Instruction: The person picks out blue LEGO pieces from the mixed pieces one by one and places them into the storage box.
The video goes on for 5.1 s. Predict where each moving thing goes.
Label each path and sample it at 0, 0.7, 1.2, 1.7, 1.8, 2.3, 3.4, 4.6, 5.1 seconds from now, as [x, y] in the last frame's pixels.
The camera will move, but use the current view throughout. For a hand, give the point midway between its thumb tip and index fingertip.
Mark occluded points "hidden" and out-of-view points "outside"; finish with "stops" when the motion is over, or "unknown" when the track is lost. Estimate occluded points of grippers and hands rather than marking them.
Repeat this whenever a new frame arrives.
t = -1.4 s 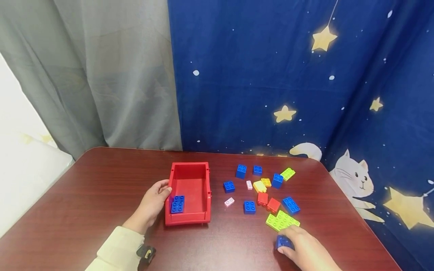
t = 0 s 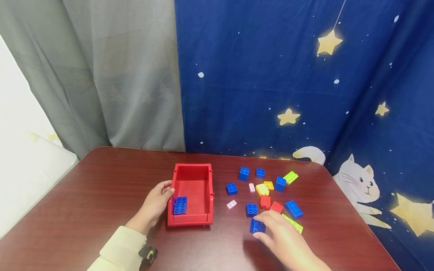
blue square LEGO brick: [258, 227] [238, 217] [222, 211] [209, 203] [207, 201] [196, 194] [186, 187] [182, 190] [181, 191]
right hand: [249, 231] [231, 220] [215, 213] [202, 205] [199, 203] [188, 196] [178, 187] [174, 191] [173, 192]

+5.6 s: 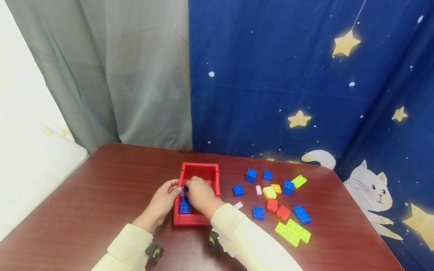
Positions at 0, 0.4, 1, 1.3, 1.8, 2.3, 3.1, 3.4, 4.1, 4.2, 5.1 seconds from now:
right hand: [180, 191] [181, 193] [181, 194] [180, 193] [185, 182] [211, 179] [232, 187] [233, 189] [230, 191] stops

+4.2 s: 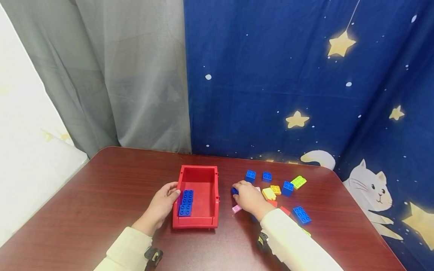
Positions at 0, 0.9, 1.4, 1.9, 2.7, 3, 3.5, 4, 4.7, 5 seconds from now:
blue square LEGO brick: [236, 191] [237, 191] [238, 192] [236, 191] [222, 186] [216, 186] [205, 185] [197, 183] [192, 182] [191, 182]
right hand: [229, 193] [230, 194] [231, 193] [229, 193] [214, 188] [208, 187] [197, 185] [189, 183] [184, 182] [183, 183]

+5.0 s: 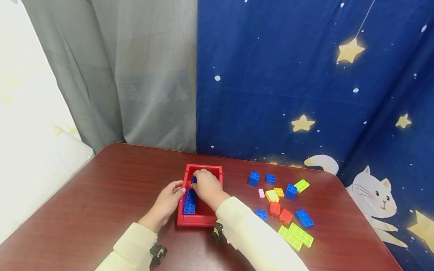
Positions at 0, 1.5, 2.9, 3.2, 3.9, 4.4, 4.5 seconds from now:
right hand: [188, 181] [186, 186] [187, 189] [191, 190] [213, 197] [234, 210] [238, 211]

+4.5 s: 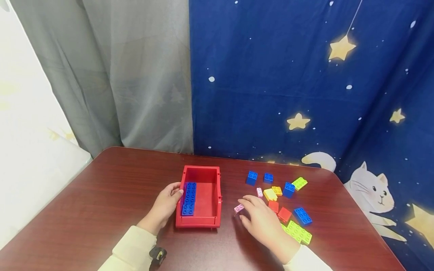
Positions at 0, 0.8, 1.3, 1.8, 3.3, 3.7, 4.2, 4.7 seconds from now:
blue square LEGO brick: [260, 214] [260, 214] [259, 215] [258, 215] [238, 206] [224, 206] [209, 208] [202, 209]
right hand: [236, 210] [252, 216] [252, 217] [252, 216] [232, 206] [218, 208] [202, 210] [194, 210]

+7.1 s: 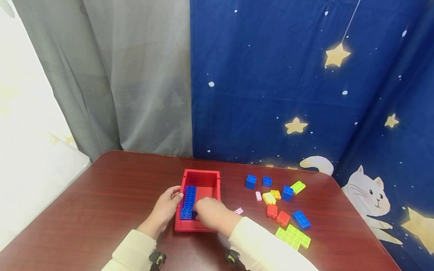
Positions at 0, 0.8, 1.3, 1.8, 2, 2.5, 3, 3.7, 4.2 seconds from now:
right hand: [191, 218] [192, 220] [193, 220] [195, 214] [197, 209] [210, 199] [224, 188] [235, 184] [240, 184]

